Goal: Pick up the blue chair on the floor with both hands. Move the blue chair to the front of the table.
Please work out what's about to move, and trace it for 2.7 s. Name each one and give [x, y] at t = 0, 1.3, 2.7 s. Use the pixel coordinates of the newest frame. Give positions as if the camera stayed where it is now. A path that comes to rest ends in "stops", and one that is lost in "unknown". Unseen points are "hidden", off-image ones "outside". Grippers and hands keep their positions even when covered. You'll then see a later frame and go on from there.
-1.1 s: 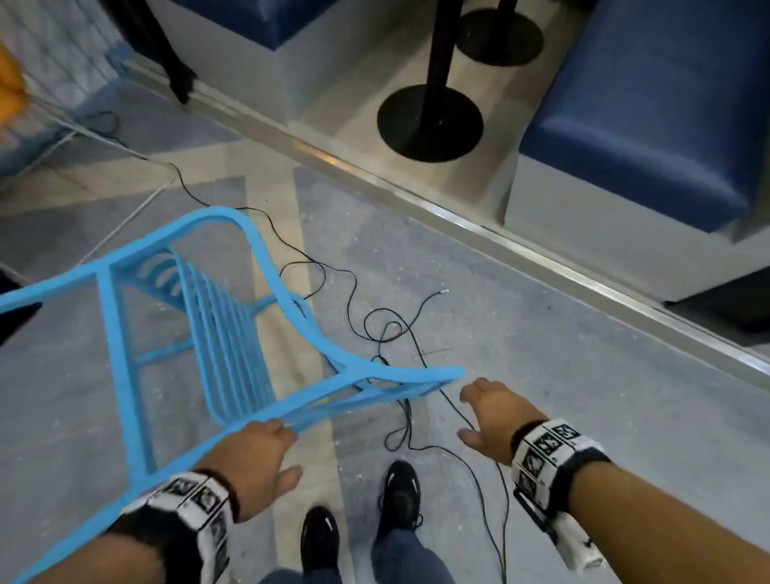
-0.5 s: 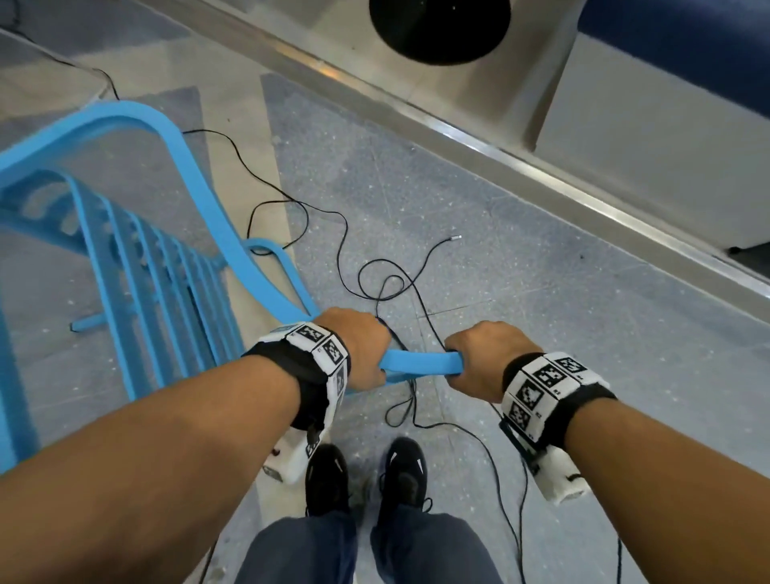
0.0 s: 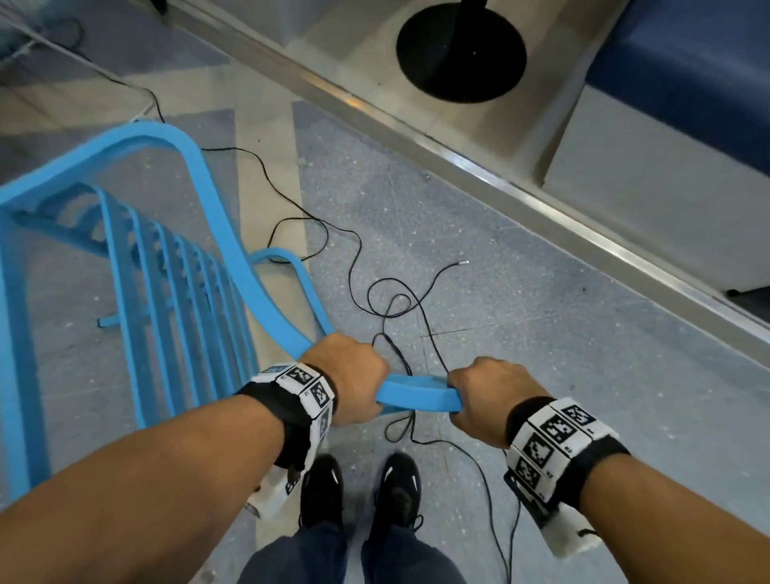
blue plastic slatted armchair: [186, 313] outside outside

